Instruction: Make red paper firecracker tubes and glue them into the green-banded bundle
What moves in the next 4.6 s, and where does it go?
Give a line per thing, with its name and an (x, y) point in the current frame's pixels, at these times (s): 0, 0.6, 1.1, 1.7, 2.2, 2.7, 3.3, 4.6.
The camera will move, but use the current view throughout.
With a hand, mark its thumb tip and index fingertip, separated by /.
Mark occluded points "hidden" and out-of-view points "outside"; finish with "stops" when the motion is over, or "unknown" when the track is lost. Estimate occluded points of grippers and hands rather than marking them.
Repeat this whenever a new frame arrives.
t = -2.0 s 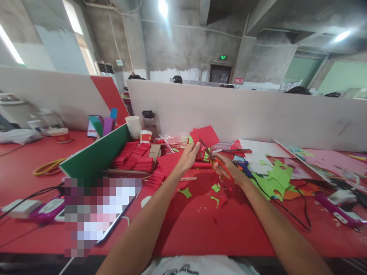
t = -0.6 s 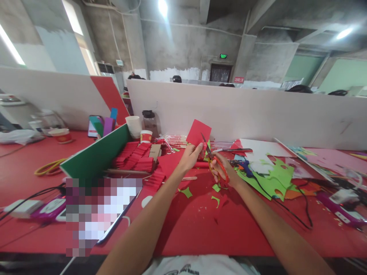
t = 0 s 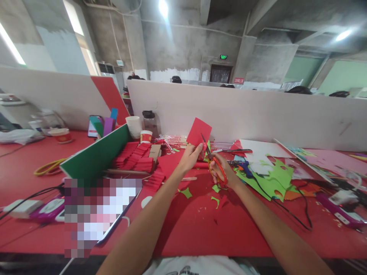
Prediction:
red paper sheet: (200, 133) (200, 134) (201, 134) (202, 135) (204, 137) (208, 140) stops
left hand: (204, 143)/(203, 158) (204, 144)/(203, 158) (204, 145)/(203, 158) (204, 146)/(202, 157) (202, 147)/(200, 152) (202, 144)/(201, 147) stops

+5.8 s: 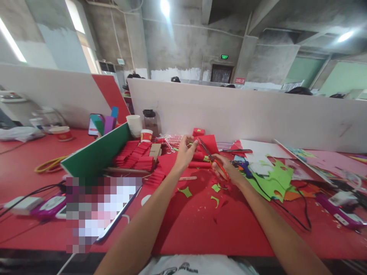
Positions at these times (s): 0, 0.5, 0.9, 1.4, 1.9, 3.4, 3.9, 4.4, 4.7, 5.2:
left hand: (199, 141)/(194, 141) (199, 140)/(198, 146) (199, 141)/(197, 147) (200, 140)/(197, 146) (199, 140)/(196, 147) (199, 141)/(197, 147) (201, 143)/(199, 148) stops

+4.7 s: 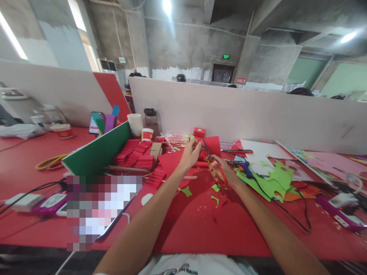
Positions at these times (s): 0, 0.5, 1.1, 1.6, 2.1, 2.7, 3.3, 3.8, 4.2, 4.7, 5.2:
red paper sheet: (211, 147) (211, 147) (211, 147) (211, 147) (212, 147) (212, 146) (216, 141) stops

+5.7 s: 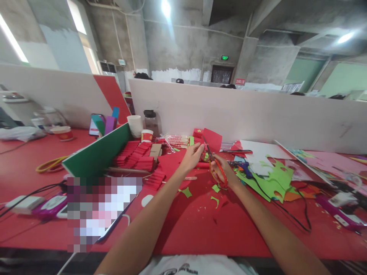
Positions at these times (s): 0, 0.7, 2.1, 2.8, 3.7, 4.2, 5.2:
red paper sheet: (212, 141) (219, 143) (213, 148) (215, 146) hidden hidden hidden

